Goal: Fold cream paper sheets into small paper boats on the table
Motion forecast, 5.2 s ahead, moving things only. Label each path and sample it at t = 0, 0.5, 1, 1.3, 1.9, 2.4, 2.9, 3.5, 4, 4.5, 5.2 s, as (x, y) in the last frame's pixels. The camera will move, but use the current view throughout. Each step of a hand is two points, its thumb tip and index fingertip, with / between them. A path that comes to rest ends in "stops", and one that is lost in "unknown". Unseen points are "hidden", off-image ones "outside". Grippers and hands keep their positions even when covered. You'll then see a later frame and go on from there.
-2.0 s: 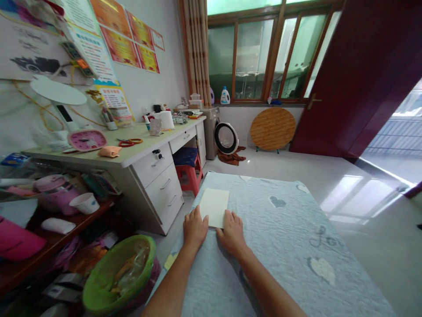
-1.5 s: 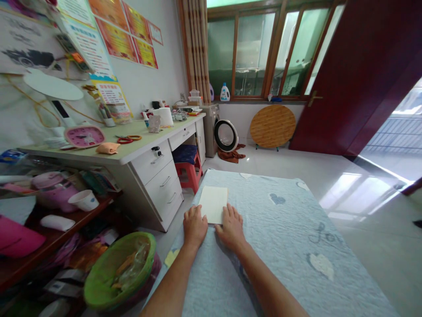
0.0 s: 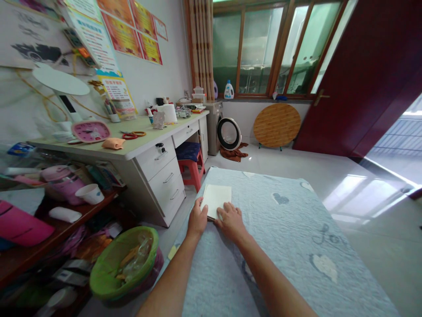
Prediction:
cream paper sheet: (217, 200) (217, 199) (217, 198) (217, 196) (218, 199) (223, 199) (241, 198) (254, 211) (262, 227) (286, 240) (289, 255)
cream paper sheet: hidden hidden hidden hidden hidden (211, 204) (212, 195) (219, 201) (218, 207) (210, 200) (224, 209)
left hand: (205, 205)/(204, 198) (199, 202)/(201, 199) (200, 203)/(204, 200) (204, 203)/(205, 200) (209, 207)/(211, 203) (208, 212)/(212, 207) (199, 206)/(198, 196) (204, 209)/(201, 198) (199, 210)/(197, 201) (191, 203)/(189, 194) (218, 185)/(218, 179)
right hand: (216, 220)/(218, 213) (218, 217)/(216, 220) (222, 212)/(218, 214) (222, 211)/(218, 212) (216, 214)/(219, 209) (227, 209)/(226, 210) (246, 217)/(246, 216) (258, 233)/(260, 235) (269, 251)/(270, 253) (298, 264)/(298, 264) (243, 215)/(248, 191)

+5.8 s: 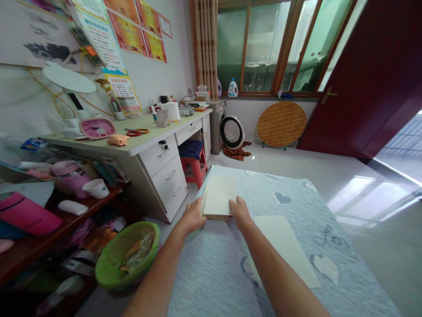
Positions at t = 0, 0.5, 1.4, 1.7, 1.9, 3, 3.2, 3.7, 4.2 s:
cream paper sheet: (285, 248) (285, 248) (288, 251) (290, 254) (295, 261) (298, 268) (295, 265) (287, 263) (281, 260)
left hand: (202, 219)/(206, 200) (206, 217)/(206, 200) (218, 219)/(220, 204) (257, 270)/(263, 246) (262, 265)/(261, 237) (250, 260)/(258, 242) (249, 256)/(254, 236) (249, 256)/(254, 239) (251, 249)/(250, 233)
right hand: (229, 202)/(227, 200) (233, 210)/(229, 207) (280, 232)/(279, 220) (286, 240)/(290, 228) (286, 240)/(290, 227) (285, 232)/(287, 221) (285, 230)/(287, 222) (288, 229)/(288, 222) (298, 260)/(281, 227)

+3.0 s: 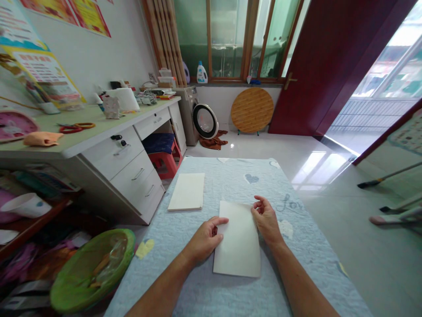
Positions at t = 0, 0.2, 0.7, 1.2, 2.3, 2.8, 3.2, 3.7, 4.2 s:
cream paper sheet: (238, 238) (236, 236) (232, 236) (225, 235) (230, 240) (229, 234) (229, 228) stops
left hand: (222, 239)/(229, 222) (221, 237)/(226, 218) (221, 236)/(226, 220) (222, 230)/(222, 215) (218, 251)/(232, 243) (221, 235)/(222, 246) (217, 233)/(216, 214) (217, 233)/(223, 229) (218, 231)/(222, 228)
right hand: (252, 208)/(254, 198) (252, 206)/(254, 198) (255, 204)/(255, 198) (263, 229)/(248, 204) (253, 249)/(238, 238) (248, 236)/(245, 240) (250, 236)/(253, 216) (252, 236)/(252, 224) (251, 236)/(251, 225)

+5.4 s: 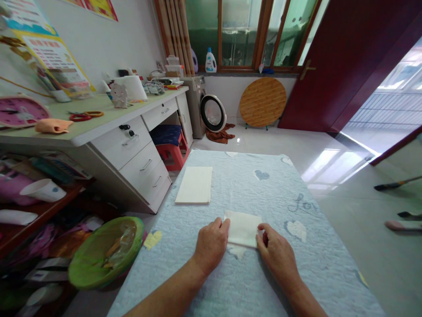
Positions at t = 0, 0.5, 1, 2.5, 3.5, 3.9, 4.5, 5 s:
cream paper sheet: (243, 228) (244, 228) (242, 227) (243, 229) (240, 225) (244, 240) (240, 239) (242, 235)
left hand: (225, 228)/(228, 226) (231, 239)/(235, 236) (240, 277)/(240, 238) (220, 262)/(225, 241) (239, 241)/(239, 246) (229, 242)/(237, 246) (227, 253)/(232, 255) (227, 242)/(227, 222)
right hand: (260, 235)/(257, 231) (260, 235)/(256, 232) (252, 239)/(249, 244) (271, 258)/(263, 249) (252, 244)/(247, 248) (259, 250)/(250, 245) (255, 253)/(247, 254) (252, 239)/(250, 229)

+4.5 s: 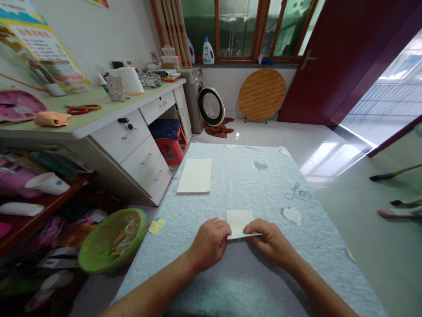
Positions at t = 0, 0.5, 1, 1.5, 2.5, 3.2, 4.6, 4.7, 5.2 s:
left hand: (227, 236)/(232, 239) (226, 227)/(227, 209) (228, 226)/(234, 222) (227, 226)/(232, 221) (228, 229)/(233, 220) (241, 253)/(240, 226) (229, 249)/(233, 232) stops
right hand: (253, 236)/(246, 237) (250, 224)/(249, 215) (251, 221)/(252, 207) (251, 221)/(252, 208) (252, 220)/(254, 206) (254, 222)/(255, 206) (236, 226)/(244, 222) stops

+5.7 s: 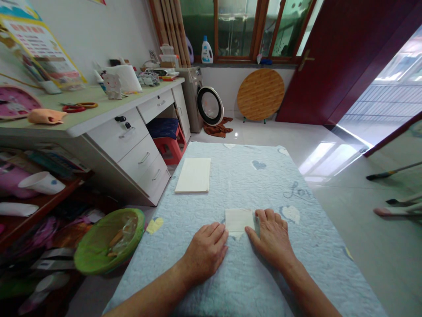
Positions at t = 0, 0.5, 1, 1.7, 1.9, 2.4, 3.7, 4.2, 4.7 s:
cream paper sheet: (239, 220) (240, 219) (240, 220) (235, 214) (233, 213) (231, 211) (228, 208) stops
left hand: (225, 246)/(230, 233) (224, 239)/(228, 224) (230, 231)/(231, 212) (223, 222)/(233, 218) (221, 224)/(229, 223) (217, 216)/(226, 211) (212, 219)/(221, 215) (221, 216)/(221, 217) (220, 215)/(220, 216)
right hand: (250, 226)/(255, 218) (256, 218)/(250, 210) (252, 217)/(250, 218) (247, 224)/(239, 226) (243, 229)/(238, 232) (234, 231)/(233, 234) (235, 218)/(237, 225) stops

